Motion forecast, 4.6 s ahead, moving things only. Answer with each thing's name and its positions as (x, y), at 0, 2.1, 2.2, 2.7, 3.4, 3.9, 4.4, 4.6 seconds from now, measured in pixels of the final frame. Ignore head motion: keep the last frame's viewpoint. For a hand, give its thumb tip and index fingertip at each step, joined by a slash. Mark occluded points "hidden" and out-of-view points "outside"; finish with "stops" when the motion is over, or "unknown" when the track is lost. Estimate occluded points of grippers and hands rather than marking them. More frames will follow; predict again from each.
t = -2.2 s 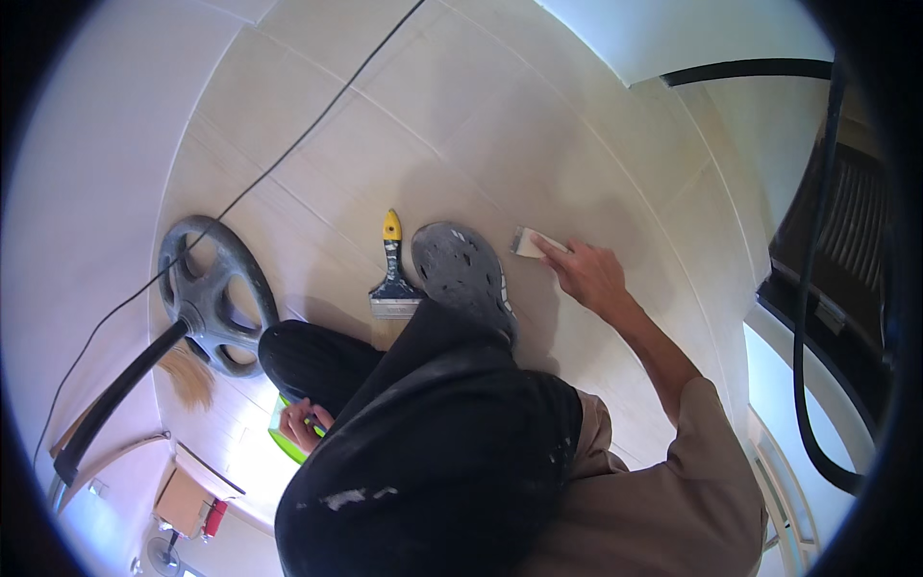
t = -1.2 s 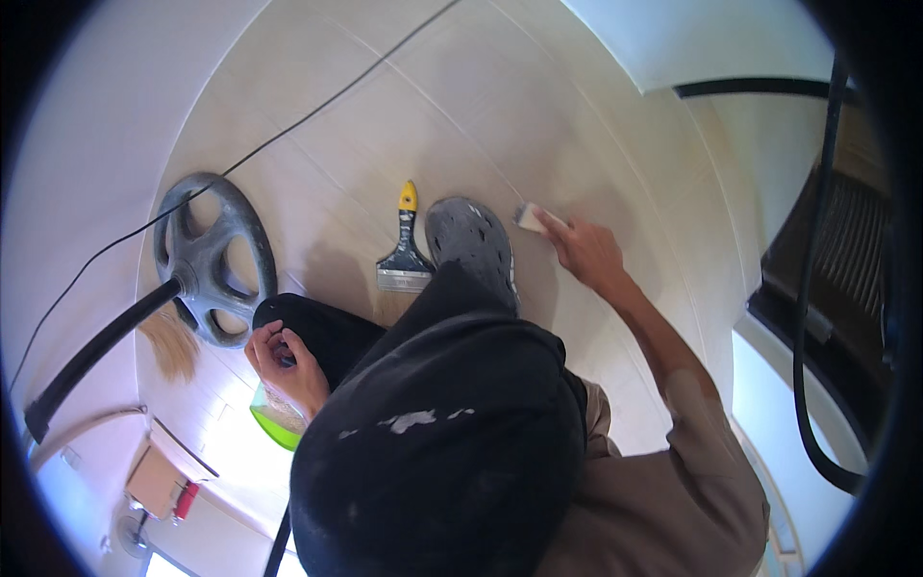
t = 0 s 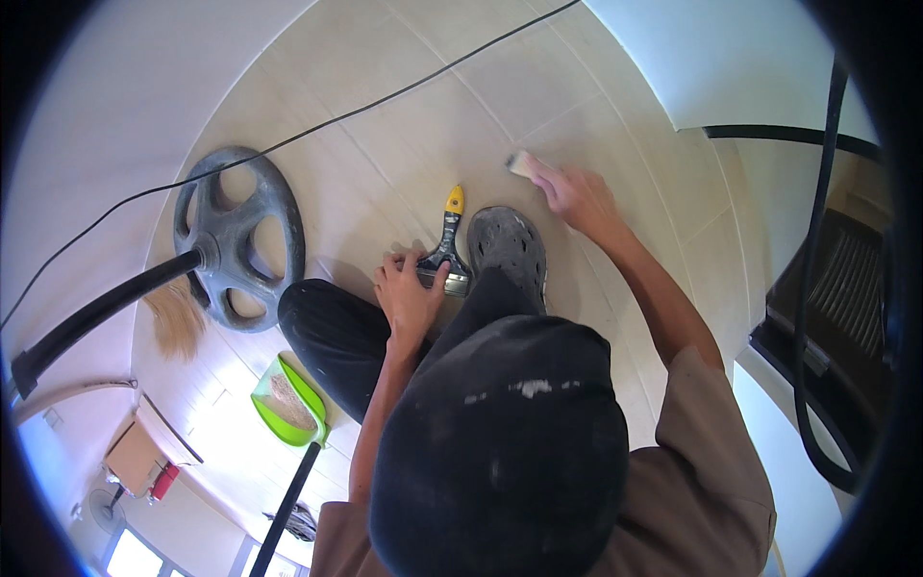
cream-colored scraper: (529, 169) (602, 303) (603, 308) (587, 277) (583, 265) (577, 257) (557, 218) (549, 204)
wide paintbrush with black and yellow handle: (446, 254) (414, 264) stops
left hand: (445, 267)/(419, 255) (420, 262)/(396, 262) (420, 261)/(396, 260) (419, 255)/(393, 254) (420, 258)/(395, 257) stops
right hand: (542, 183)/(533, 162) (601, 312)/(597, 285) (604, 316)/(599, 290) (593, 293)/(588, 266) (591, 281)/(587, 255) (580, 266)/(577, 239) (564, 233)/(559, 202) (556, 218)/(551, 188)

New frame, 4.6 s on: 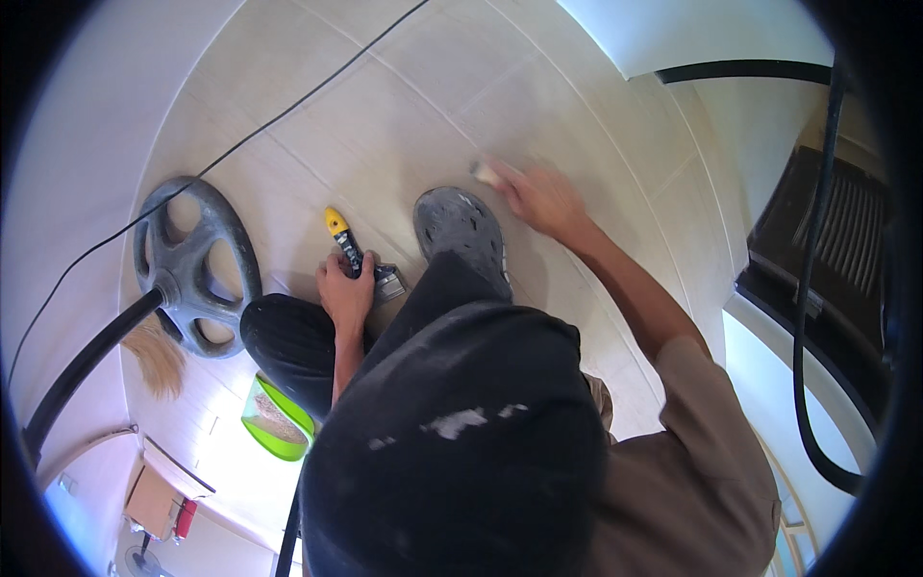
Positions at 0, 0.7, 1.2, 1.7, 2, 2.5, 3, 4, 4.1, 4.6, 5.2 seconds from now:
cream-colored scraper: (492, 176) (441, 119) (461, 131) (556, 247) (578, 284) (582, 286) (589, 297) (590, 292) (579, 279) (581, 286) (568, 271)
right hand: (502, 189)/(491, 159) (458, 138)/(451, 111) (463, 137)/(456, 116) (561, 253)/(551, 232) (580, 295)/(576, 272) (584, 298)/(579, 272) (591, 308)/(586, 284) (586, 300)/(580, 273) (584, 295)/(579, 267) (575, 287)/(572, 261) (568, 276)/(563, 249)

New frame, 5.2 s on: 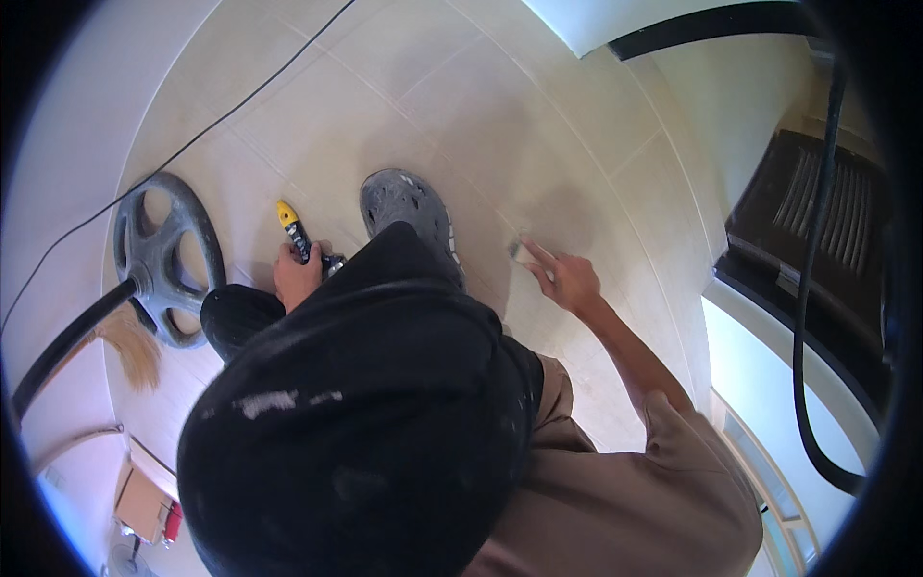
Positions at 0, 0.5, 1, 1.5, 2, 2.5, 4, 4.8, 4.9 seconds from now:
cream-colored scraper: (529, 257) (516, 250) (479, 201) (422, 146) (378, 111) (362, 87) (585, 168) stops
wide paintbrush with black and yellow handle: (309, 254) (310, 260) (321, 258) (322, 256) (323, 262) (327, 257) (407, 61) (406, 59) (363, 14)
left hand: (318, 245)/(300, 250) (319, 250)/(301, 248) (325, 247)/(305, 248) (327, 245)/(308, 244) (329, 251)/(311, 250) (331, 248)/(312, 247) (334, 117)/(325, 79) (262, 160)/(242, 134) (246, 123)/(227, 104)
right hand: (529, 263)/(523, 234) (515, 255)/(509, 226) (473, 208)/(470, 176) (431, 157)/(429, 131) (395, 126)/(393, 102) (368, 98)/(370, 77) (401, 66)/(388, 43) (388, 71)/(392, 62) (348, 32)/(368, 35)

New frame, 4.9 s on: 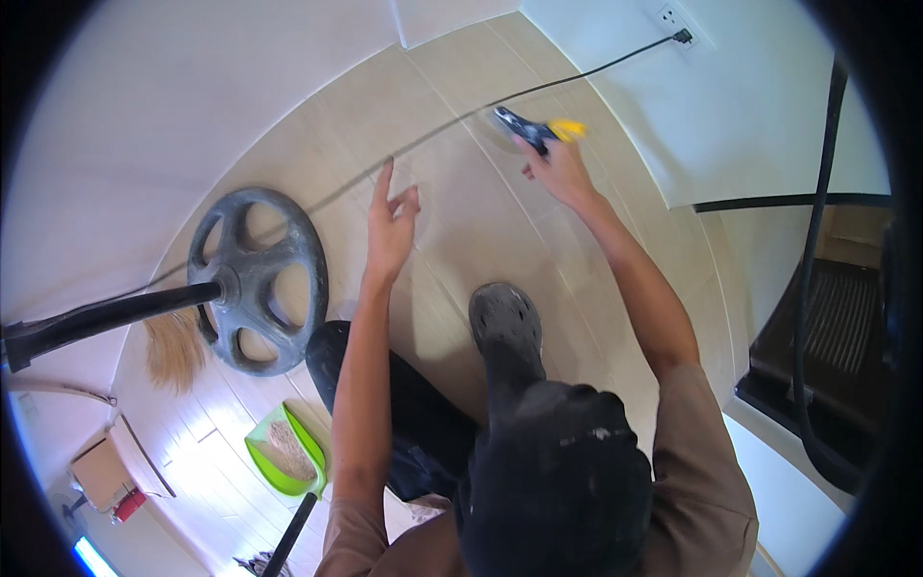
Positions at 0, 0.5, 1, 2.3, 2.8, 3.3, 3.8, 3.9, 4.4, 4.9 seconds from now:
wide paintbrush with black and yellow handle: (529, 131) (590, 267) (559, 276) (605, 294) (610, 305) (625, 399) (626, 338) (633, 363) (642, 347) (647, 369)
left hand: (411, 193)/(388, 163) (386, 251)/(363, 224) (376, 297)/(366, 277) (289, 366)/(280, 355) (347, 409)/(334, 402) (364, 423)/(346, 417) (365, 412)/(343, 405) (365, 407)/(342, 401) (352, 432)/(327, 425) (298, 494)/(275, 500)
right hand: (517, 145)/(524, 150) (574, 270)/(585, 279) (569, 287)/(556, 260) (613, 311)/(606, 285) (615, 313)/(605, 285) (631, 396)/(613, 384) (606, 340)/(619, 333) (616, 363)/(629, 357) (640, 354)/(647, 334) (641, 373)/(648, 356)

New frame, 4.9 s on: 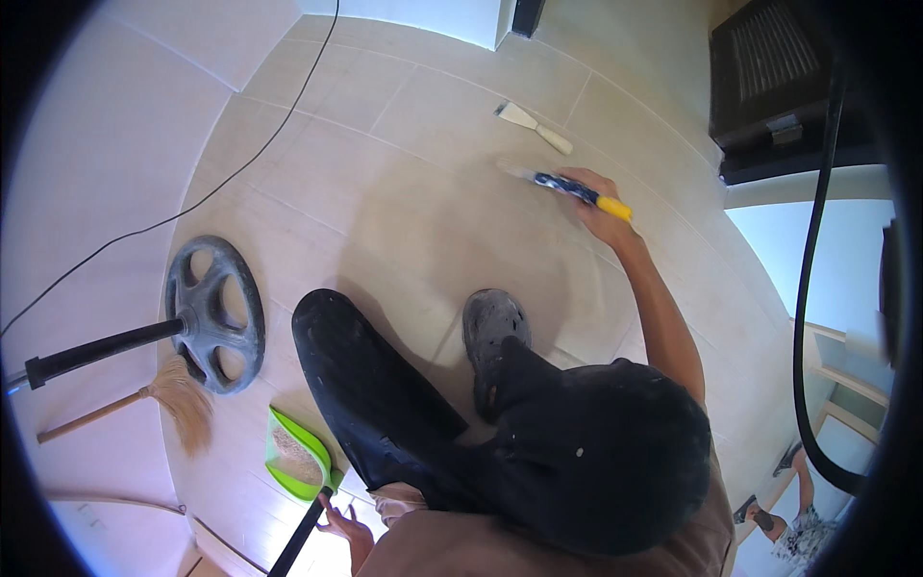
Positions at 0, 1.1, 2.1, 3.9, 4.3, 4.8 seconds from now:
wide paintbrush with black and yellow handle: (567, 188) (535, 192) (625, 230) (466, 284) (502, 252) (490, 216)
green dustpan with long black handle: (298, 457) (253, 447) (415, 257) (397, 260) (387, 257) (390, 252)
left hand: (322, 497)/(314, 516) (251, 534)/(248, 532) (314, 287)/(310, 280) (330, 271)/(325, 267) (321, 269)/(317, 264) (317, 265)/(314, 265)
right hand: (561, 194)/(558, 174) (534, 204)/(549, 198) (618, 257)/(625, 226) (480, 278)/(486, 235) (493, 267)/(503, 225) (496, 229)/(496, 182)

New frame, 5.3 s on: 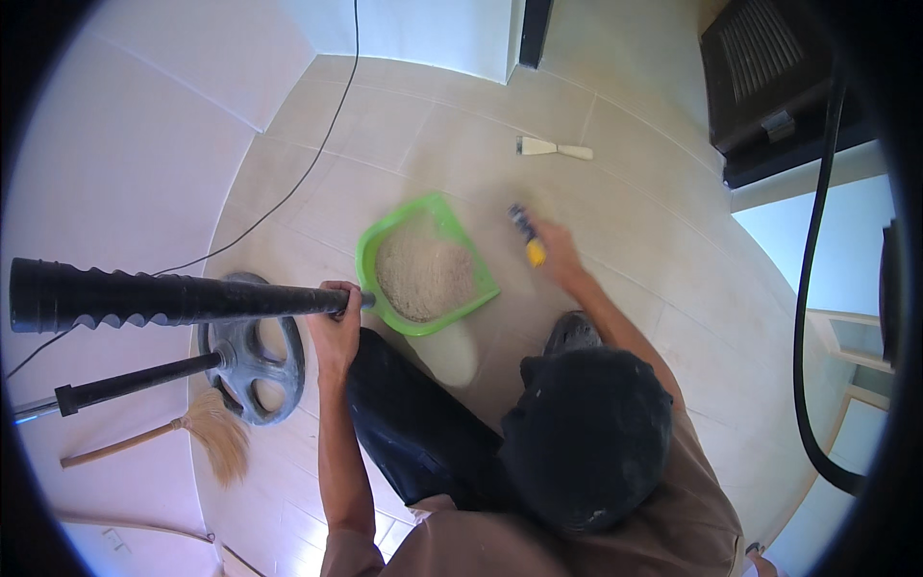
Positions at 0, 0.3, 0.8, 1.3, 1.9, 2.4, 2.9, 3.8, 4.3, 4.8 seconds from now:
cream-colored scraper: (555, 147) (555, 147) (555, 147) (555, 147) (555, 147) (552, 147) (637, 261) (658, 296) (644, 286) (652, 288)
wide paintbrush with black and yellow handle: (525, 229) (519, 182) (486, 275) (551, 273) (647, 382) stops
green dustpan with long black handle: (424, 267) (437, 261) (433, 263) (439, 269) (387, 251) (380, 248) stops
left hand: (356, 290)/(354, 290) (367, 286)/(364, 287) (359, 295)/(357, 296) (345, 293)/(341, 292) (284, 259)/(274, 256) (276, 297)/(252, 287) (503, 263)/(504, 237) (531, 305)/(531, 262) (525, 306)/(527, 266) (521, 294)/(526, 262)
right hand: (534, 245)/(524, 208) (522, 210)/(512, 175) (490, 282)/(482, 241) (526, 285)/(533, 242) (643, 405)/(636, 378) (566, 174)/(558, 152) (645, 285)/(634, 256) (666, 318)/(655, 296) (659, 312)/(641, 288) (661, 313)/(644, 288)

